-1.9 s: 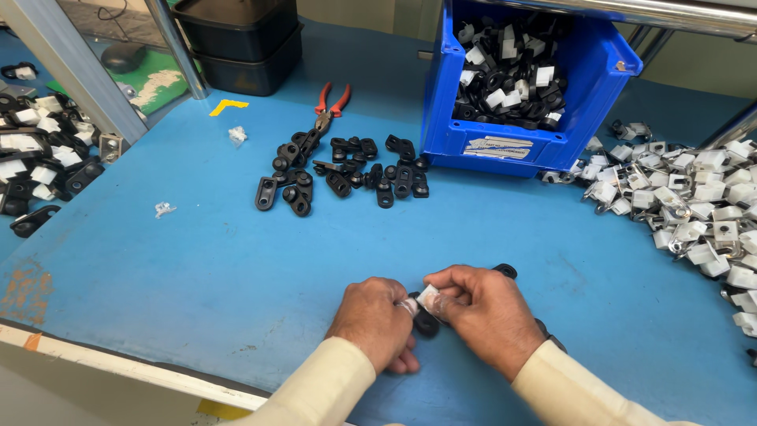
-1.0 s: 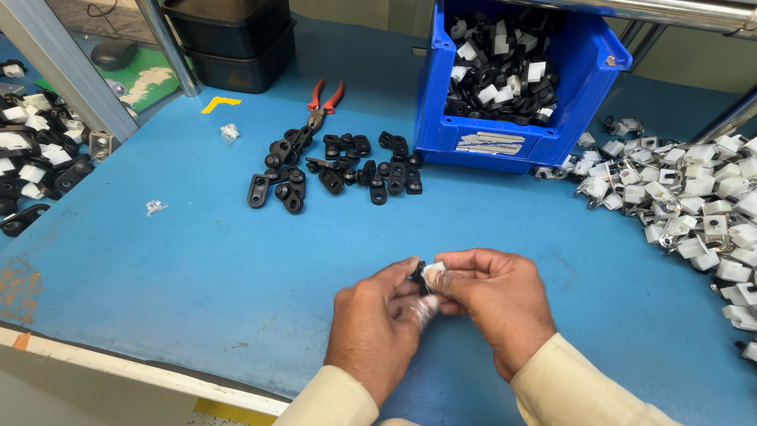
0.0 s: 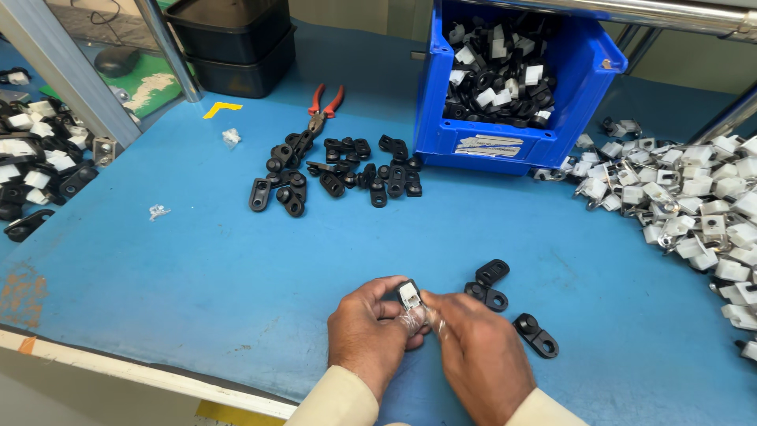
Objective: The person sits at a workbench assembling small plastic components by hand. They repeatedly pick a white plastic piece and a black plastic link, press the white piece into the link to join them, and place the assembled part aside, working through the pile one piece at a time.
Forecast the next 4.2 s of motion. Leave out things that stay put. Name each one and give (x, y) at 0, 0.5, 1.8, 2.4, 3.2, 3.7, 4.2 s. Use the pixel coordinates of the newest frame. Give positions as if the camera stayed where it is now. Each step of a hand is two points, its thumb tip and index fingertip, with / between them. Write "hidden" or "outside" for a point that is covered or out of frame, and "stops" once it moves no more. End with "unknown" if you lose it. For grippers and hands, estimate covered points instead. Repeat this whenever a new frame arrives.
white plastic piece with metal tab: (409, 295) (418, 299) (415, 310) (428, 311) (429, 302) (427, 294) (421, 289)
black plastic link: (409, 290) (414, 294) (410, 303) (427, 306) (426, 298) (425, 291) (421, 286)
left hand: (422, 309)/(409, 283) (421, 317)/(416, 285) (417, 311)/(411, 293) (433, 311)/(425, 311) (430, 306)/(422, 314) (432, 294)/(425, 307) (422, 294)/(418, 303)
right hand: (439, 314)/(425, 290) (435, 294)/(429, 303) (431, 290)/(430, 300) (441, 273)/(434, 297) (445, 284)/(440, 302) (442, 292)/(436, 302) (437, 325)/(427, 291)

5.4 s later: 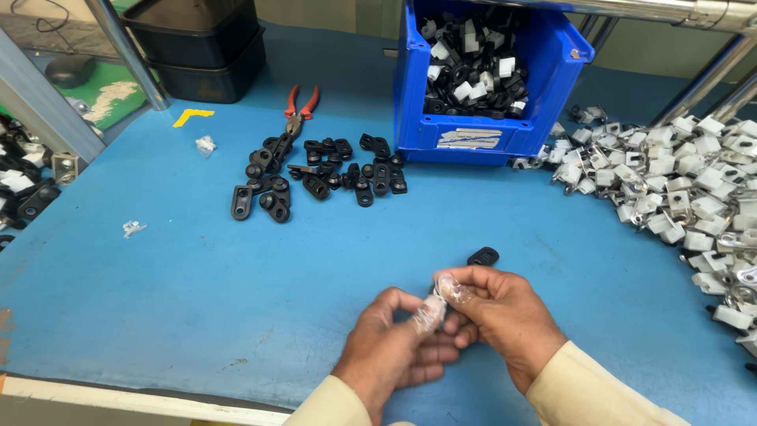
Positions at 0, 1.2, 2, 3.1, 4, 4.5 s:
white plastic piece with metal tab: hidden hidden (557, 301) hidden (547, 286) (525, 290)
black plastic link: (483, 258) (483, 258) (483, 258) (470, 276) (464, 269) (487, 294)
black plastic link: (470, 286) (470, 286) (409, 270) hidden hidden (414, 274)
left hand: (431, 298)/(429, 315) (433, 226)/(416, 207) (400, 286)/(414, 237) (424, 273)/(442, 269) (429, 265)/(452, 247) (455, 279)/(456, 273)
right hand: (450, 293)/(441, 285) (535, 260)/(533, 235) (630, 246)/(624, 230) (565, 309)/(544, 277) (545, 295)/(552, 268) (528, 309)/(526, 278)

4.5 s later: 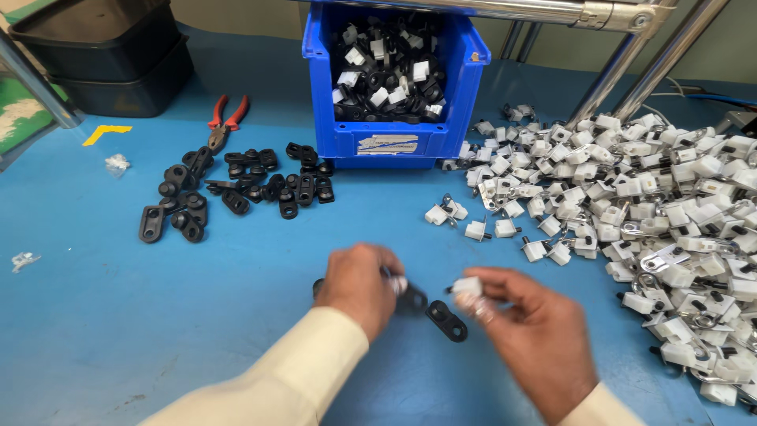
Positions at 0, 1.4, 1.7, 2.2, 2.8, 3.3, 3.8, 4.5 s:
white plastic piece with metal tab: (467, 288) (415, 319) (412, 313) (412, 299) (408, 297) (405, 286) (381, 291) (388, 313)
black plastic link: (409, 298) hidden hidden (396, 307) (407, 322) (393, 289) (374, 285) (384, 305)
left hand: (398, 283)/(400, 276) (393, 308)/(393, 313) (391, 302)/(392, 305) (417, 324)/(386, 337) (387, 300)/(390, 309) (403, 308)/(398, 280) (393, 305)/(379, 276) (396, 325)/(385, 298)
right hand: (467, 307)/(465, 276) (413, 333)/(415, 305) (408, 323)/(408, 295) (412, 300)/(405, 281) (407, 302)/(404, 280) (408, 296)/(400, 267) (396, 273)/(394, 287) (408, 319)/(396, 307)

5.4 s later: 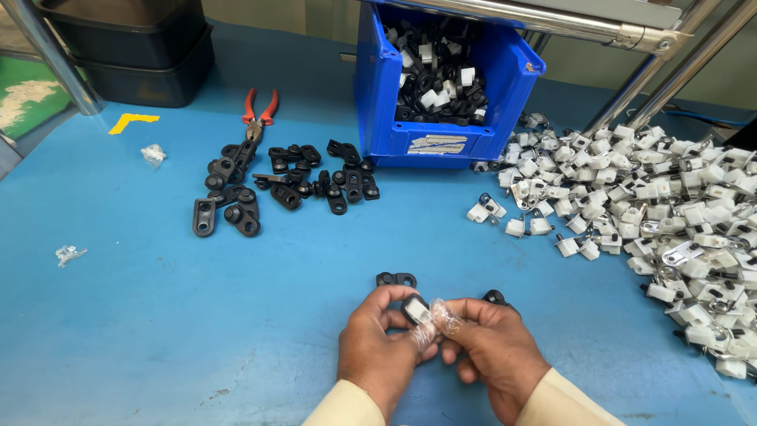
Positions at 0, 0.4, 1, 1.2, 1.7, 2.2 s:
white plastic piece with metal tab: (419, 311) (426, 309) (411, 288) (410, 288) (406, 294) (409, 304)
black plastic link: (413, 306) (418, 303) (407, 284) (404, 284) (397, 291) (401, 305)
left hand: (433, 319)/(417, 295) (432, 317)/(421, 293) (425, 301)/(413, 277) (428, 295)/(411, 274) (422, 297)/(401, 286) (427, 314)/(413, 294)
right hand: (439, 308)/(431, 324) (438, 295)/(429, 308) (441, 302)/(430, 308) (436, 289)/(429, 300) (418, 277)/(411, 296) (419, 280)/(417, 293)

